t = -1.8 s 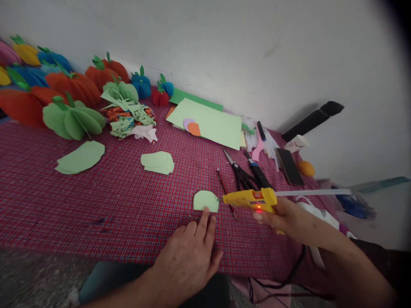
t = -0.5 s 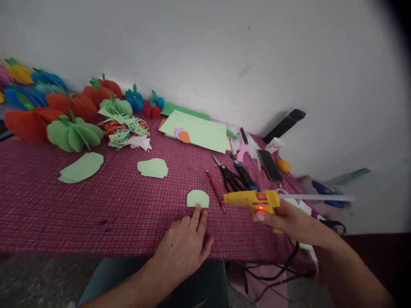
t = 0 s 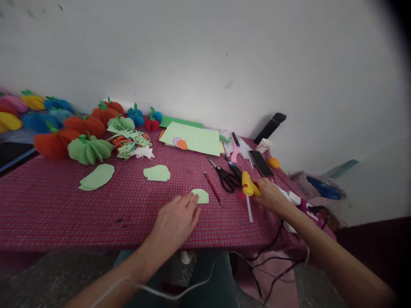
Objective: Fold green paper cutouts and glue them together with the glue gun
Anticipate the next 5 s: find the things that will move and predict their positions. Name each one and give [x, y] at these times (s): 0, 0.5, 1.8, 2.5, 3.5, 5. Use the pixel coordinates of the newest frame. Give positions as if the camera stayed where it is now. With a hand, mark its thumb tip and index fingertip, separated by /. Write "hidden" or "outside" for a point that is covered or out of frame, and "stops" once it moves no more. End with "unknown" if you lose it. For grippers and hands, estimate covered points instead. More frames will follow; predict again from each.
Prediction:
light green paper cutout: [157, 173] [160, 173] [206, 179] [208, 186] [200, 193] [200, 195]
left hand: [195, 206]/[196, 195] [160, 175]/[153, 172] [199, 167]/[204, 171] [201, 182]/[201, 186] [195, 187]/[194, 190] [194, 196]/[198, 176]
right hand: [255, 193]/[251, 184] [249, 200]/[245, 180] [215, 175]/[215, 181] [211, 178]/[209, 183] [204, 187]/[204, 191] [202, 188]/[204, 193]

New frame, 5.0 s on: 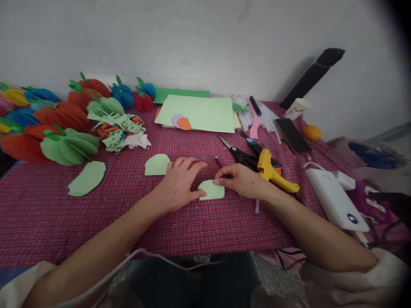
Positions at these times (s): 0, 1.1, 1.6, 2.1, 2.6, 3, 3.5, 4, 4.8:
light green paper cutout: [211, 189] [211, 189] [210, 189] [210, 190] [211, 191] [212, 193] [209, 194] [211, 199] [207, 194]
left hand: [203, 191]/[207, 166] [203, 193]/[210, 169] [203, 193]/[208, 180] [203, 193]/[208, 188] [203, 195]/[203, 200] [200, 203]/[203, 202] [192, 206]/[202, 206] [189, 178]/[190, 186] [193, 197]/[203, 201]
right hand: [213, 182]/[215, 187] [212, 183]/[215, 186] [220, 187]/[219, 188] [220, 192]/[219, 195] [218, 192]/[217, 195] [228, 199]/[216, 195] [225, 208]/[214, 201] [237, 197]/[225, 192] [219, 203]/[207, 199]

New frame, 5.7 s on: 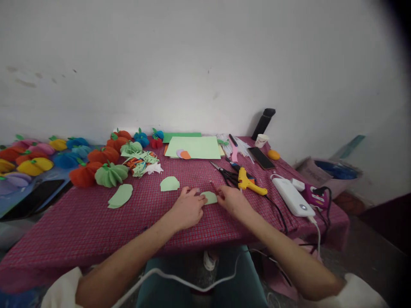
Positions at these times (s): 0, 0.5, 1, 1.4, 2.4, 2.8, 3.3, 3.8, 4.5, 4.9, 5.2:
red pencil: [215, 188] [222, 196] [211, 198] [208, 201] [206, 203] [204, 214] [208, 198] [219, 186] [216, 181] stops
black marker pen: [233, 140] [233, 140] [233, 140] [233, 140] [233, 140] [233, 140] [233, 140] [233, 140] [232, 138] [234, 130] [239, 137]
left hand: [204, 207]/[208, 204] [199, 207]/[206, 206] [196, 192]/[206, 191] [205, 195]/[206, 198] [204, 194]/[206, 199] [200, 190]/[209, 193] [201, 205]/[209, 203] [200, 206]/[208, 204] [203, 202]/[207, 200] [202, 199]/[206, 200] [198, 204]/[208, 201]
right hand: [219, 194]/[217, 194] [226, 203]/[224, 202] [216, 204]/[212, 201] [211, 207]/[206, 200] [208, 207]/[204, 203] [211, 218]/[205, 213] [212, 202]/[208, 198] [222, 191]/[218, 189] [233, 139]/[235, 138] [233, 135]/[235, 133] [241, 139]/[231, 142]

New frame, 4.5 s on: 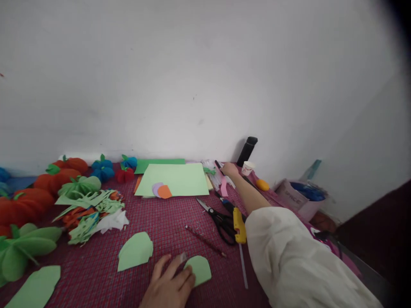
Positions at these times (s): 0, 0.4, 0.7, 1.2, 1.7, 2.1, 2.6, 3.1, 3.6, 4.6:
light green paper cutout: [198, 270] [198, 269] [197, 273] [197, 270] [194, 274] [193, 272] [191, 285] [198, 273] [197, 273] [199, 279]
black marker pen: [219, 167] [222, 159] [233, 175] [194, 277] [199, 282] [200, 273] [210, 290] [195, 297] outside [214, 272]
left hand: [189, 285]/[195, 277] [189, 280]/[194, 278] [182, 290]/[198, 278] [187, 295]/[199, 280] [186, 294]/[198, 282] [185, 296]/[197, 283] [178, 277]/[197, 265] [191, 267]/[198, 273] [189, 265]/[199, 271] outside/[198, 283]
right hand: [221, 169]/[223, 167] [221, 165]/[223, 162] [236, 178]/[223, 180] [201, 291]/[196, 260] [208, 296]/[202, 263] [207, 289]/[203, 259] [213, 301]/[208, 272] [195, 302]/[193, 271] outside/[184, 286] [217, 285]/[212, 259]

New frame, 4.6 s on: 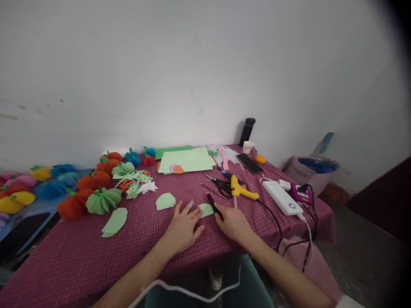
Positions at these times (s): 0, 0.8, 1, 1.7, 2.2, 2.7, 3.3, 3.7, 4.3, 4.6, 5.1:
black marker pen: [215, 206] [209, 209] [219, 208] [219, 207] [219, 209] [206, 216] [197, 226] [198, 226] [202, 233] [211, 210] [216, 207]
left hand: [204, 226]/[206, 213] [203, 227]/[205, 212] [203, 227]/[205, 213] [203, 226]/[205, 213] [203, 226]/[206, 213] [199, 204]/[207, 202] [208, 205]/[207, 208] [206, 207]/[206, 211] [203, 203]/[206, 203] [200, 225]/[204, 215] [200, 227]/[205, 217]
right hand: [217, 213]/[214, 203] [212, 218]/[210, 206] [222, 217]/[220, 206] [222, 215]/[221, 204] [223, 216]/[220, 206] [206, 218]/[205, 211] [200, 226]/[198, 215] [200, 228]/[197, 217] [209, 242]/[201, 228] [214, 218]/[211, 207] [219, 215]/[217, 205]

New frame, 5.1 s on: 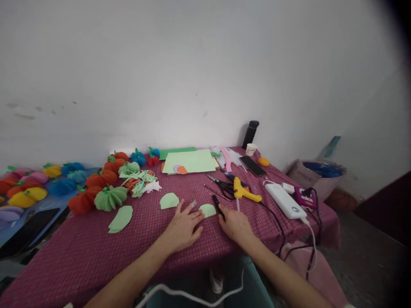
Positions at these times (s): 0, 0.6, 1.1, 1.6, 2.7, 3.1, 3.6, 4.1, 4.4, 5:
black marker pen: [218, 208] [212, 211] [211, 208] [215, 209] [210, 217] [202, 223] [197, 227] [209, 211] [210, 211] [193, 185]
left hand: [203, 227]/[208, 217] [203, 227]/[208, 217] [207, 227]/[210, 209] [206, 228]/[208, 210] [213, 203]/[210, 207] [212, 204]/[212, 204] [213, 206]/[212, 208] [202, 220]/[207, 210] [205, 225]/[208, 212] [189, 213]/[194, 206]
right hand: [221, 216]/[220, 206] [217, 219]/[214, 208] [213, 217]/[211, 208] [218, 217]/[217, 207] [210, 218]/[209, 211] [204, 225]/[201, 217] [201, 231]/[197, 219] [211, 218]/[210, 209] [213, 219]/[211, 209] [194, 188]/[199, 186]

